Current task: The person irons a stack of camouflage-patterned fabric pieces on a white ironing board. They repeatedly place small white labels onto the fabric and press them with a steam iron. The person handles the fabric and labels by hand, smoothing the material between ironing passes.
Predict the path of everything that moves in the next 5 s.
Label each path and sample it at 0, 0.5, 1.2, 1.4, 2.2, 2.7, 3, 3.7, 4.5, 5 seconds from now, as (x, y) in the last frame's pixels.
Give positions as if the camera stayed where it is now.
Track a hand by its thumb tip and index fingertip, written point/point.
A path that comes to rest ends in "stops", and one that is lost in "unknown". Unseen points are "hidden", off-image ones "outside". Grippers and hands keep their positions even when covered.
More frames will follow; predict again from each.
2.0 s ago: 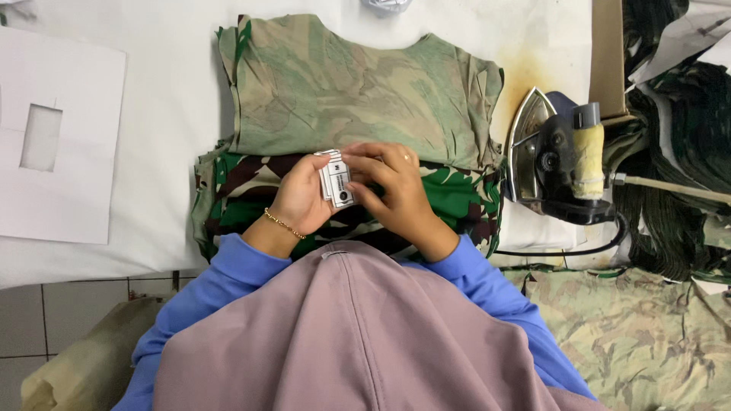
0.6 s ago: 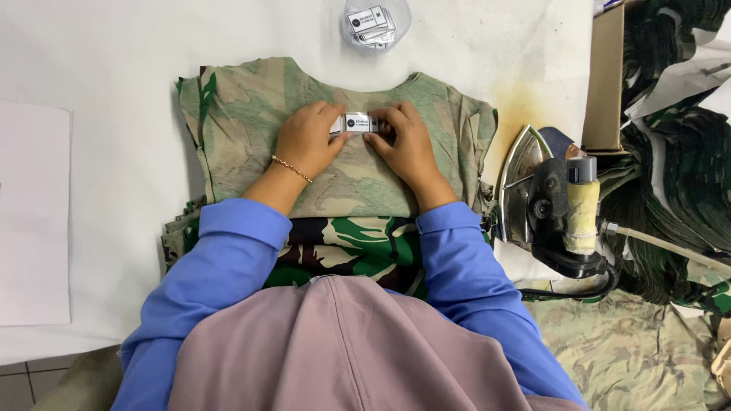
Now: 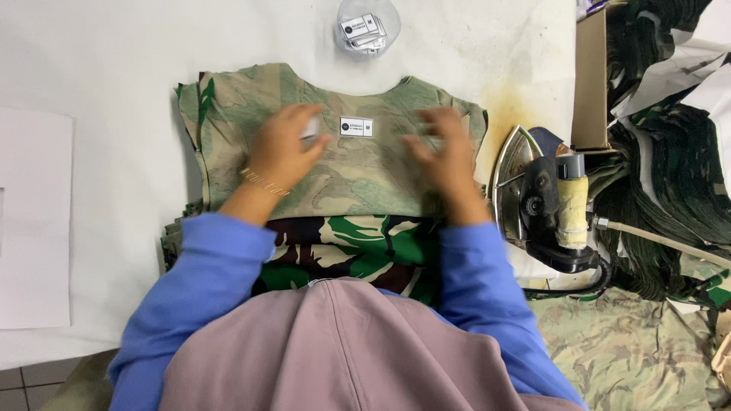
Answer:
steam iron: (546, 201) (538, 199) (385, 128) (385, 128) (541, 213) (555, 208) stops
stack of white labels: (310, 128) (72, 259) (131, 263) (166, 247) (218, 241) (291, 307) (278, 304) (303, 316) (317, 329) (351, 310)
camouflage fabric piece: (348, 249) (348, 249) (348, 249) (348, 249) (348, 249) (348, 249) (341, 253) (339, 262) (344, 267) (346, 278)
left hand: (324, 137)/(321, 110) (104, 239)/(102, 220) (156, 246)/(153, 218) (193, 235)/(194, 203) (223, 212)/(237, 216) (299, 280)/(309, 297) (296, 301)/(304, 306) (312, 331)/(311, 307) (318, 333)/(319, 324) (355, 319)/(347, 309)
right hand: (405, 135)/(417, 115) (560, 189)/(572, 186) (353, 123)/(373, 98) (363, 136)/(388, 99) (567, 201)/(582, 204) (342, 348)/(338, 317) (351, 284)/(363, 277) (353, 304)/(358, 304) (442, 330)/(429, 323) (415, 330)/(433, 324)

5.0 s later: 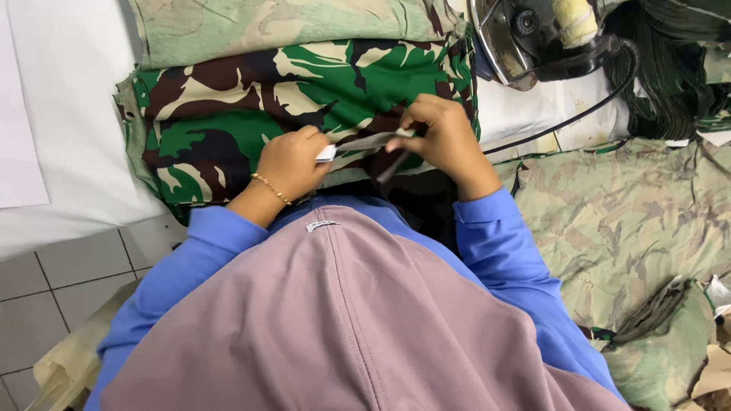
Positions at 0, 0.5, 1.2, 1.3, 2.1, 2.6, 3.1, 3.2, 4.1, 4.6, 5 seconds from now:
stack of white labels: (326, 153) (137, 117) outside outside outside outside outside stops
camouflage fabric piece: (314, 120) (305, 93) outside outside outside outside outside outside (290, 0) outside outside
left hand: (332, 162)/(322, 153) (160, 116)/(160, 101) outside outside outside outside outside outside outside outside outside
right hand: (388, 145)/(405, 130) (463, 54)/(455, 51) outside outside outside outside outside outside outside outside outside

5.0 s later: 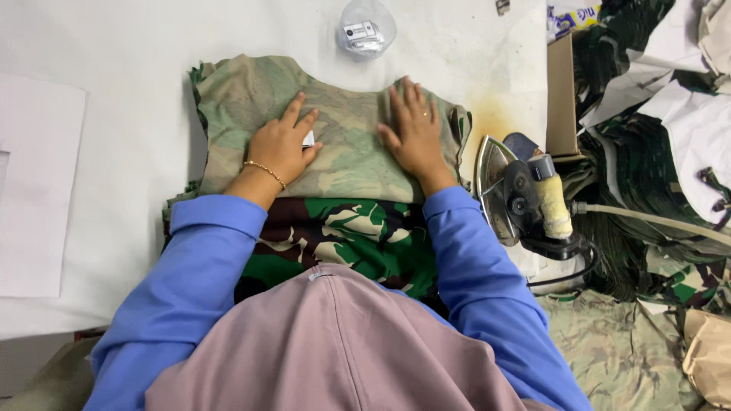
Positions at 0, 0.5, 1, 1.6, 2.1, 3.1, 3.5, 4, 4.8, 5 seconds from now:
stack of white labels: (308, 139) (307, 140) (281, 171) (309, 255) (310, 244) (301, 270) (282, 234) (333, 110) stops
left hand: (317, 148)/(315, 114) (320, 152)/(310, 112) (293, 140)/(308, 138) (300, 220)/(333, 212) (300, 211)/(336, 201) (302, 235)/(336, 227) (282, 211)/(307, 207) (341, 130)/(338, 101) stops
right hand: (377, 125)/(390, 84) (339, 148)/(339, 106) (427, 139)/(434, 121) (308, 257)/(305, 249) (311, 241)/(306, 234) (302, 269)/(312, 269) (375, 211)/(377, 208) (365, 125)/(370, 111) (361, 123)/(366, 100) (361, 123)/(366, 101)

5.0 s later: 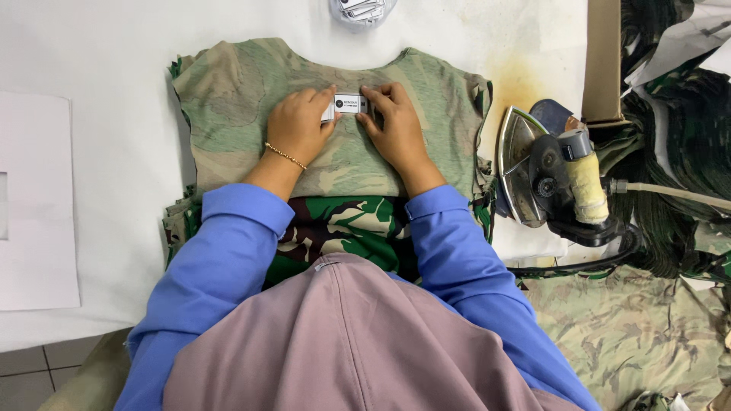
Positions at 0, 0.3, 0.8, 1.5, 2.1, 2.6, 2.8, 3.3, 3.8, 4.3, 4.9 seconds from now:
steam iron: (560, 180) (560, 180) (554, 175) (383, 111) (544, 163) (559, 171) stops
stack of white labels: (328, 110) (305, 115) (54, 252) (101, 220) (126, 222) (169, 256) (211, 292) (301, 298) (308, 276) (374, 304) (255, 309)
camouflage fabric piece: (340, 228) (340, 228) (340, 228) (340, 228) (340, 228) (340, 228) (337, 235) (331, 230) (338, 237) (336, 238) (337, 243)
left hand: (334, 120)/(333, 92) (318, 124)/(307, 92) (40, 245)/(28, 226) (98, 223)/(104, 193) (130, 226)/(130, 196) (188, 258)/(179, 227) (248, 286)/(237, 281) (303, 299)/(300, 301) (305, 279)/(303, 277) (396, 317)/(380, 295) (249, 326)/(251, 319)
right hand: (359, 115)/(363, 89) (394, 118)/(405, 87) (556, 164)/(573, 161) (340, 109)/(377, 96) (529, 138)/(565, 141) (333, 295)/(346, 276) (323, 280)/(333, 274) (367, 317)/(363, 290) (423, 296)/(415, 289) (407, 315)/(430, 299) (460, 289)/(456, 293)

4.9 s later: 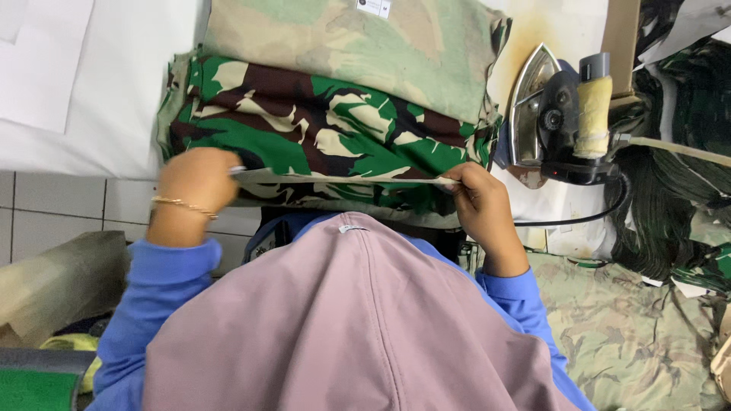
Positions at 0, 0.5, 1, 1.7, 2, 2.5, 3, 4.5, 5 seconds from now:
stack of white labels: (236, 170) (361, 136) (239, 151) outside outside outside outside outside (339, 139)
camouflage fabric piece: (331, 143) (334, 134) (340, 158) (349, 64) (358, 34) (345, 25) stops
left hand: (226, 183)/(229, 181) (383, 151)/(379, 135) (237, 159)/(242, 156) outside outside outside outside outside (337, 110)/(358, 123)
right hand: (446, 181)/(441, 183) (425, 129)/(425, 132) (441, 183)/(446, 181) (438, 20)/(449, 17) outside (377, 21)/outside outside (398, 26)/outside (341, 134)/(343, 119)

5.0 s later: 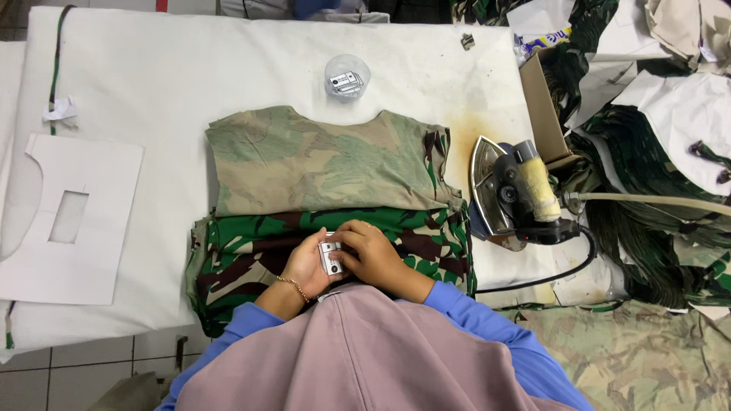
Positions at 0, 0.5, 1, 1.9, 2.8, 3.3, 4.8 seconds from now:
steam iron: (517, 192) (517, 192) (517, 192) (517, 192) (494, 182) (353, 136) (515, 206)
stack of white labels: (331, 256) (318, 247) (299, 164) (315, 145) (195, 236) (227, 236) (264, 276)
small white label: hidden (348, 210) (338, 148) stops
left hand: (326, 230)/(346, 236) (313, 223)/(337, 225) (317, 172)/(308, 165) (322, 153)/(321, 133) (202, 231)/(221, 213) (234, 233)/(252, 213) (280, 283)/(285, 281)
right hand: (330, 255)/(330, 243) (363, 208)/(364, 204) (348, 150)/(349, 139) (341, 149)/(343, 132) (495, 159)/(511, 149) (328, 125)/(347, 109) (363, 301)/(367, 284)

